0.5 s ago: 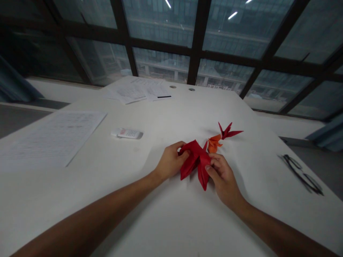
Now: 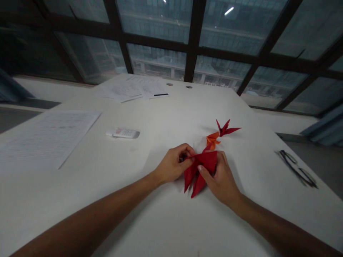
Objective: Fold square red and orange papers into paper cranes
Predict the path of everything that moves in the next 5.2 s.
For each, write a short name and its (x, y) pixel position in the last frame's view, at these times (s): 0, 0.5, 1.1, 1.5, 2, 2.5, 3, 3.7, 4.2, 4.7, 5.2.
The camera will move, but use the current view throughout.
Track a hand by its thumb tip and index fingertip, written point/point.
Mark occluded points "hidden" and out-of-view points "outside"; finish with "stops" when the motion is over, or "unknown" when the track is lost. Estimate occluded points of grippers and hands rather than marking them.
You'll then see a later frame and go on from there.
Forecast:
red origami paper sheet: (199, 170) (199, 160) (199, 165) (202, 156) (203, 157) (200, 160) (199, 158) (199, 156) (194, 150) (198, 151) (203, 153)
left hand: (193, 160)/(193, 158) (192, 151)/(189, 157) (197, 162)/(191, 165) (191, 151)/(189, 152) (196, 153)/(196, 155) (189, 147)/(194, 154) (192, 155)/(191, 146) (195, 156)/(197, 156) (191, 153)/(186, 141) (192, 154)/(187, 144) (202, 180)/(208, 162)
right hand: (201, 165)/(205, 155) (205, 164)/(212, 156) (203, 166)/(206, 161) (213, 155)/(213, 149) (214, 154)/(214, 150) (213, 155)/(215, 155) (213, 159)/(209, 157) (212, 162)/(205, 153) (211, 161)/(205, 154) (208, 163)/(210, 152) (210, 163)/(208, 151)

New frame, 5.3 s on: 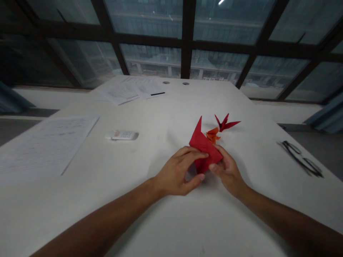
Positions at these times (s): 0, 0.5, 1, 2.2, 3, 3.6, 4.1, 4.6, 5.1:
red origami paper sheet: (205, 150) (204, 158) (201, 155) (189, 148) (195, 153) (199, 149) (192, 155) (189, 161) (186, 169)
left hand: (203, 177)/(209, 158) (194, 147)/(190, 151) (188, 145)/(183, 152) (182, 139)/(177, 136) (189, 156)/(185, 132) (186, 148)/(180, 138) (176, 140)/(175, 136) (177, 148)/(176, 147) (172, 143)/(181, 140)
right hand: (209, 162)/(208, 147) (207, 157)/(206, 155) (209, 156)/(207, 156) (210, 158)/(205, 154) (205, 159)/(202, 155) (208, 159)/(218, 142) (215, 148)/(217, 148) (211, 150)/(215, 147) (209, 155)/(207, 150)

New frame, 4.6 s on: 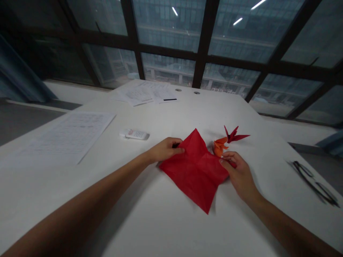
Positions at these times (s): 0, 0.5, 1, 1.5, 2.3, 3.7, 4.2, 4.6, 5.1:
red origami paper sheet: (196, 168) (193, 175) (196, 177) (190, 172) (189, 177) (192, 167) (192, 163) (193, 176) (198, 180)
left hand: (186, 153)/(185, 152) (183, 147)/(191, 145) (194, 184)/(204, 175) (188, 159)/(190, 154) (191, 168)/(194, 152) (189, 161)/(195, 153) (190, 154)/(189, 140) (198, 159)/(196, 148) (199, 161)/(198, 151)
right hand: (219, 159)/(222, 157) (216, 164)/(214, 159) (218, 173)/(212, 164) (208, 176)/(203, 169) (207, 176)/(202, 171) (207, 176)/(202, 164) (207, 173)/(206, 156) (206, 186)/(201, 161) (218, 180)/(204, 162)

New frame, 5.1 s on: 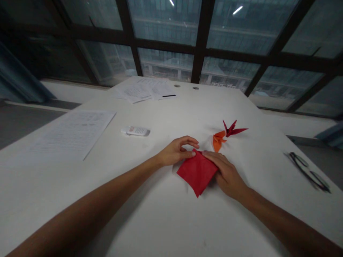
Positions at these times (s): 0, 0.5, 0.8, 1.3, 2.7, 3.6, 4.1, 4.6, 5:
red origami paper sheet: (197, 171) (193, 168) (191, 165) (208, 146) (202, 160) (211, 153) (206, 143) (198, 141) (198, 145)
left hand: (198, 154)/(197, 145) (195, 153)/(195, 142) (188, 143)/(191, 136) (187, 143)/(188, 135) (194, 156)/(199, 143) (189, 163)/(199, 148) (193, 145)/(193, 151) (184, 132)/(187, 143) (193, 147)/(193, 142)
right hand: (216, 171)/(203, 155) (211, 171)/(200, 160) (205, 171)/(196, 164) (219, 154)/(217, 162) (207, 161)/(207, 156) (217, 155)/(222, 156) (220, 167)/(222, 149) (215, 157)/(218, 147) (215, 156)/(219, 156)

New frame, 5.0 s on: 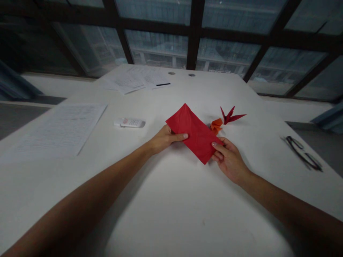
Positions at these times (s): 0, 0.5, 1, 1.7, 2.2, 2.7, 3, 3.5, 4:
red origami paper sheet: (194, 133) (194, 129) (194, 132) (193, 129) (196, 133) (198, 132) (196, 127) (210, 140) (207, 140)
left hand: (189, 136)/(189, 131) (188, 131)/(183, 133) (190, 136)/(184, 135) (196, 147)/(197, 143) (198, 150)/(195, 148) (194, 139)/(193, 144) (192, 134)/(188, 141) (196, 153)/(199, 145) (196, 150)/(197, 143)
right hand: (212, 144)/(216, 143) (213, 150)/(221, 129) (209, 162)/(222, 135) (201, 165)/(199, 140) (210, 144)/(211, 137) (211, 144)/(213, 150) (213, 142)/(214, 141) (211, 149)/(205, 147) (210, 146)/(204, 152)

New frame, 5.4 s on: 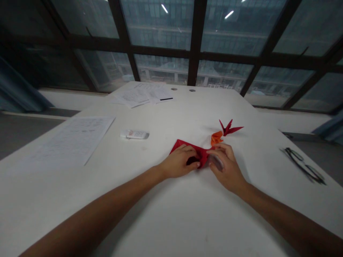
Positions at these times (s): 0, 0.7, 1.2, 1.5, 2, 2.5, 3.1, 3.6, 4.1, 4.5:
red origami paper sheet: (193, 153) (196, 157) (195, 157) (195, 160) (196, 144) (197, 152) (198, 150) (202, 147) (205, 148) (206, 155)
left hand: (200, 165)/(199, 162) (202, 169)/(203, 159) (196, 163)/(201, 154) (198, 171)/(202, 160) (190, 150)/(187, 156) (187, 141)/(189, 139) (190, 152)/(194, 151) (195, 156)/(196, 151) (198, 157)/(197, 152) (198, 157)/(196, 153)
right hand: (212, 163)/(207, 155) (212, 159)/(211, 153) (204, 169)/(199, 167) (206, 168)/(201, 167) (218, 155)/(220, 144) (213, 163)/(206, 152) (207, 167)/(203, 166) (210, 159)/(210, 148) (211, 155)/(211, 158) (210, 156)/(209, 157)

